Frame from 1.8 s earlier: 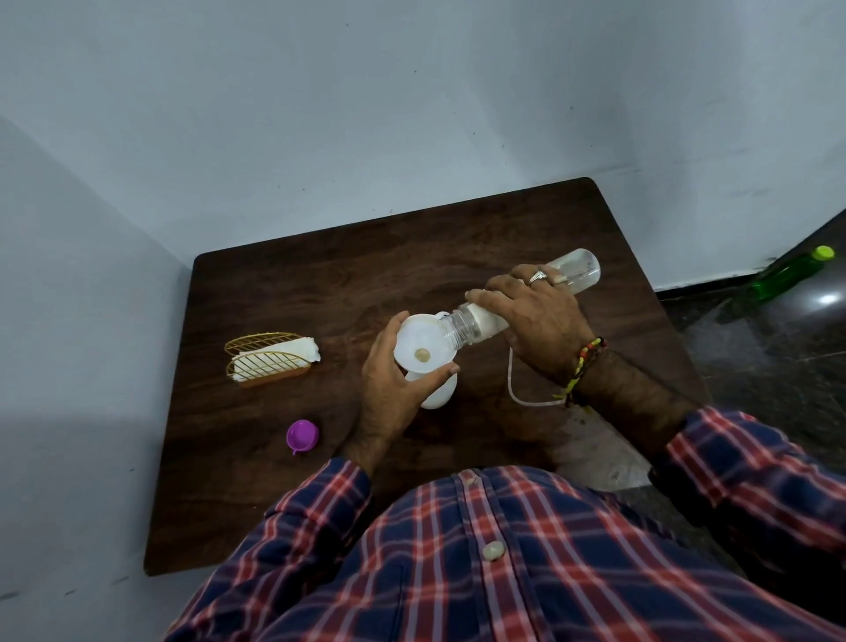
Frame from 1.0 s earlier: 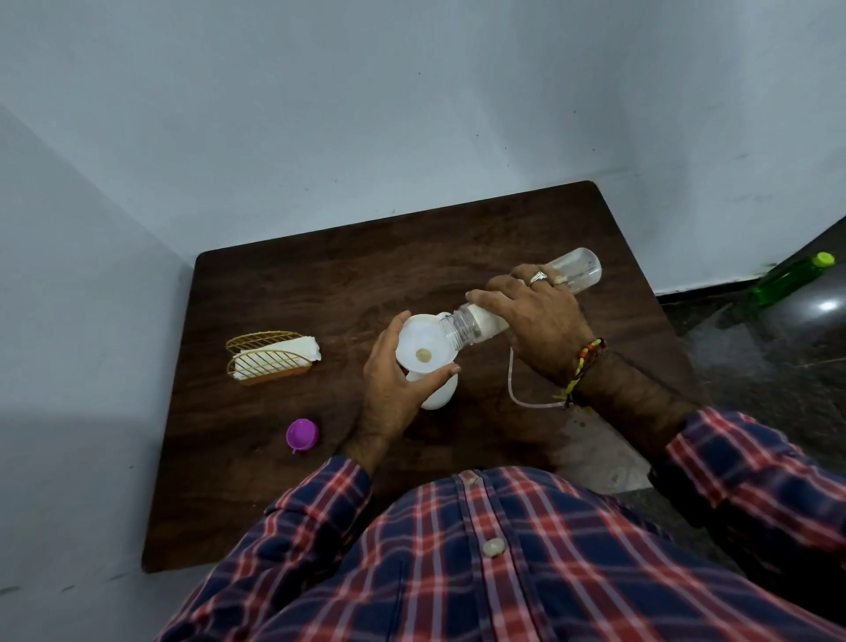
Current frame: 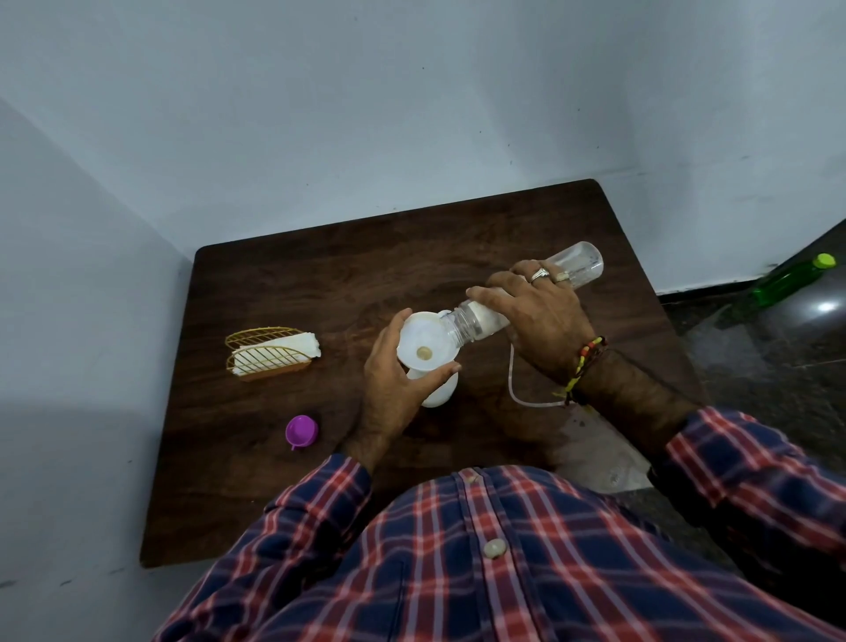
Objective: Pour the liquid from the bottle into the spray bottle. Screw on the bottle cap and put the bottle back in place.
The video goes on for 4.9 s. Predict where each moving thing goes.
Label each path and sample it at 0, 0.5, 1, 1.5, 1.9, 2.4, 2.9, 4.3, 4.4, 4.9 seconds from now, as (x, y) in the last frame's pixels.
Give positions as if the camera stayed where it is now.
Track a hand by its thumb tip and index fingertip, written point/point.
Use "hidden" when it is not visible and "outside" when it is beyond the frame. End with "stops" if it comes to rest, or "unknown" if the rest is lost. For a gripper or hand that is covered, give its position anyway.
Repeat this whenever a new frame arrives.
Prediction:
clear plastic bottle: (526, 293) (526, 292) (526, 292) (523, 294) (523, 292) (523, 298) (509, 311) (471, 304) (470, 302) (486, 266)
purple bottle cap: (301, 430) (301, 430) (301, 430) (301, 430) (301, 430) (301, 430) (301, 430) (312, 307) (327, 283) (437, 212)
left hand: (454, 365)/(407, 311) (455, 363)/(406, 309) (454, 364)/(407, 310) (454, 364)/(407, 310) (455, 364)/(407, 310) (456, 362)/(408, 309) (429, 352)/(379, 306) (276, 283)/(322, 290) (303, 254)/(341, 264) (455, 207)/(432, 183)
right hand: (512, 320)/(480, 288) (513, 319)/(480, 288) (512, 319)/(480, 288) (511, 320)/(479, 289) (508, 320)/(478, 287) (511, 326)/(479, 287) (488, 328)/(498, 279) (441, 320)/(457, 260) (442, 317)/(455, 257) (454, 273)/(476, 216)

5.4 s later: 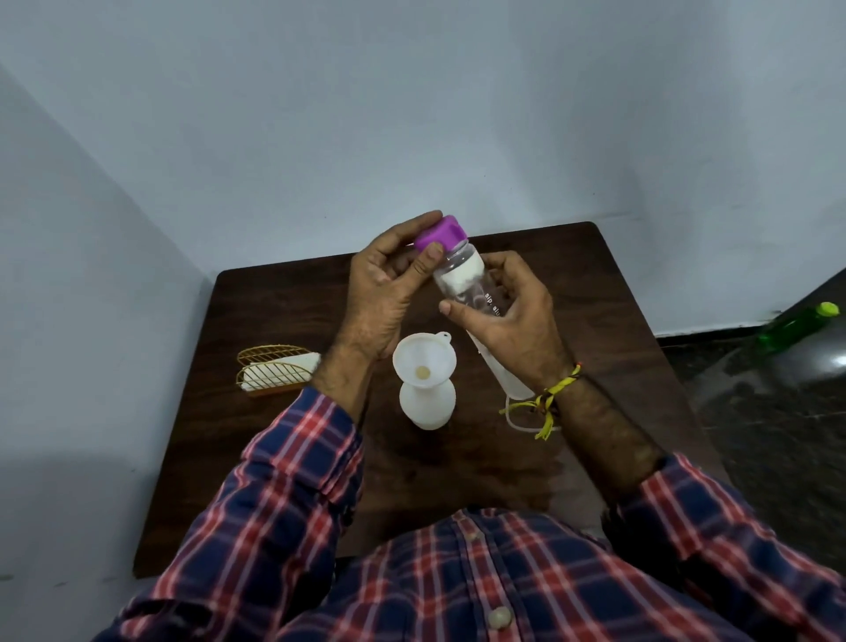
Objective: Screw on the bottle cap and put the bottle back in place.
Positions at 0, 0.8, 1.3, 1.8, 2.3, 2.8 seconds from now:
clear plastic bottle: (484, 304) (502, 292) (508, 280) (513, 299) (517, 290) (516, 287)
purple bottle cap: (442, 236) (439, 228) (452, 211) (477, 199) (472, 186) (473, 188)
left hand: (440, 254)/(433, 225) (467, 217)/(429, 240) (470, 221)/(455, 201) (446, 212)/(458, 199) (475, 206)/(458, 185) (467, 204)/(448, 176)
right hand: (441, 307)/(472, 270) (472, 292)/(498, 247) (474, 280)/(507, 230) (478, 279)/(479, 243) (477, 266)/(479, 234) (479, 262)/(480, 230)

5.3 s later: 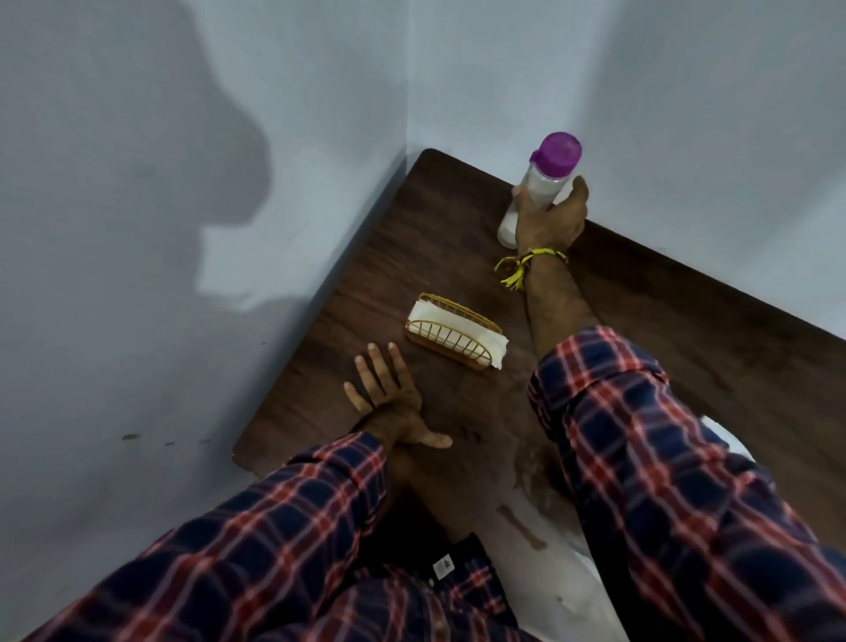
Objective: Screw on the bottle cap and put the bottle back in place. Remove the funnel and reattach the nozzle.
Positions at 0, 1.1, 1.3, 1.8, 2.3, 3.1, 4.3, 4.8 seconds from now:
white funnel: hidden (686, 493) (688, 490) (703, 483) (711, 508) (722, 442) (609, 257) (618, 269)
white spray bottle body: (623, 508) (623, 508) (628, 509) (620, 497) (615, 500) (618, 492) stops
left hand: (453, 451)/(387, 350) (627, 552)/(608, 444) (667, 545)/(648, 468) (652, 533)/(633, 464) (649, 533)/(626, 466) (621, 521)/(606, 449) (578, 421)/(472, 385) (569, 429)/(476, 390)
right hand: (523, 193)/(566, 184) (721, 495)/(725, 498) (742, 501)/(739, 498) (754, 503)/(750, 499) (763, 513)/(768, 512) (756, 458)/(785, 461) (630, 313)/(628, 311) (674, 354)/(676, 337)

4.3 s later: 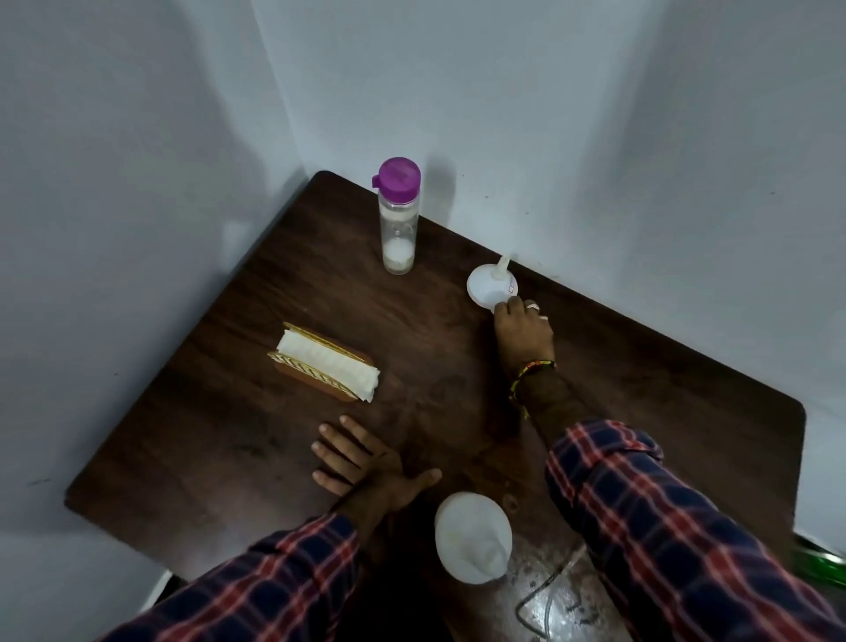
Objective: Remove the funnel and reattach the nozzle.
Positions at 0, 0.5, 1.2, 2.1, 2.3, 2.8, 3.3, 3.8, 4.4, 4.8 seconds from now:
white spray bottle body: (473, 536) (473, 536) (473, 536) (473, 536) (473, 536) (473, 536) (473, 536) (476, 562) (472, 551) (465, 543)
white trigger nozzle with tube: (562, 572) (562, 572) (610, 486) (784, 499) (791, 515) (756, 515) (689, 543) (534, 540) (498, 564) (501, 561)
left hand: (447, 457)/(334, 419) (435, 466)/(347, 424) (480, 609)/(458, 479) (539, 622)/(536, 536) (539, 588)/(548, 531) (522, 580)/(526, 546) (511, 600)/(513, 517) (509, 573)/(526, 558) (489, 576)/(497, 540) (491, 576)/(488, 523)
right hand: (513, 341)/(511, 339) (536, 388)/(541, 369) (602, 521)/(634, 521) (696, 488)/(730, 486) (687, 488)/(720, 482) (672, 504)/(701, 481) (641, 550)/(697, 540) (528, 574)/(544, 570) (494, 595)/(496, 592) (485, 589)/(493, 567)

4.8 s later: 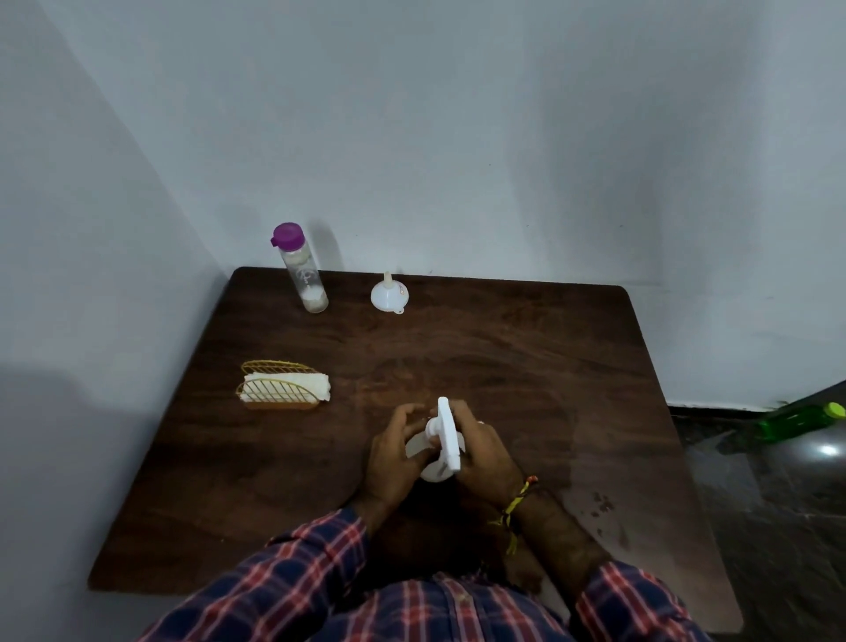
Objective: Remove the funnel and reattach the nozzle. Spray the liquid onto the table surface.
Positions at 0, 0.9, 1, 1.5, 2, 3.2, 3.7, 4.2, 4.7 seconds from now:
white spray bottle body: (432, 457) (438, 451) (439, 447) (498, 403) (490, 389) (486, 378) (479, 377) (486, 394) (496, 384)
white trigger nozzle with tube: (446, 433) (443, 430) (451, 414) (520, 271) (485, 257) (505, 276) (494, 276) (522, 268) (534, 284)
left hand: (442, 444)/(427, 413) (460, 475)/(438, 418) (461, 467)/(440, 409) (508, 431)/(513, 359) (517, 417)/(509, 343) (522, 422)/(483, 342) (517, 414)/(471, 339) (494, 438)/(494, 357) (534, 434)/(491, 347)
right hand: (432, 439)/(433, 426) (432, 429)/(433, 421) (436, 421)/(439, 411) (511, 298)/(483, 288) (512, 299)/(510, 286) (494, 307)/(502, 291) (487, 316)/(479, 297) (527, 308)/(500, 296) (520, 303)/(511, 309)

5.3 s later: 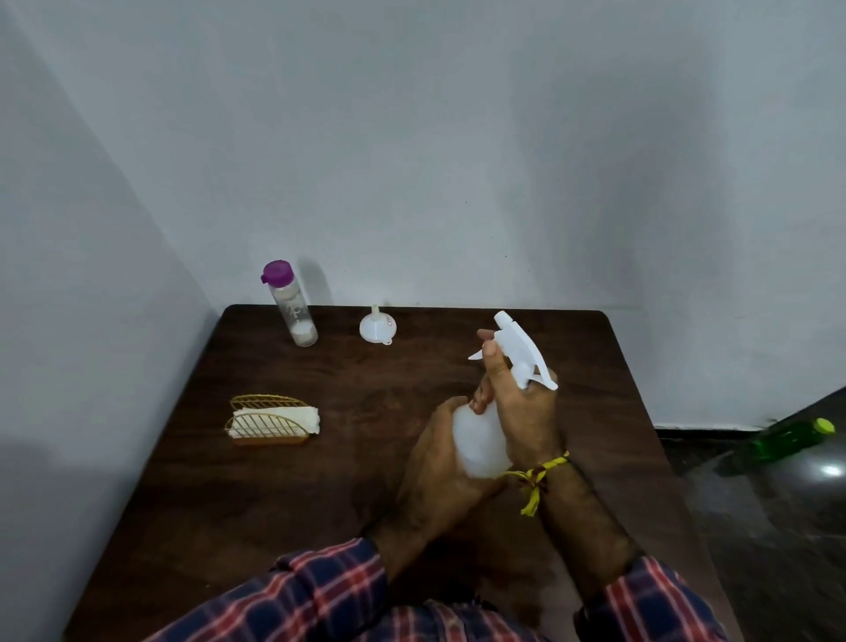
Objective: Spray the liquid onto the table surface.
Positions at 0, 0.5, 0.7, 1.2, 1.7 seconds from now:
white spray bottle body: (481, 437) (495, 536) (504, 571) (523, 612) (559, 545)
white trigger nozzle with tube: (518, 349) (468, 426) (459, 456) (449, 513) (527, 428)
left hand: (515, 501)/(482, 421) (407, 486)/(383, 449) (376, 525)/(351, 476) (364, 544)/(353, 489) (403, 527)/(386, 476)
right hand: (491, 341)/(480, 337) (439, 424)/(437, 415) (433, 452)/(438, 455) (417, 520)/(426, 510) (494, 422)/(516, 428)

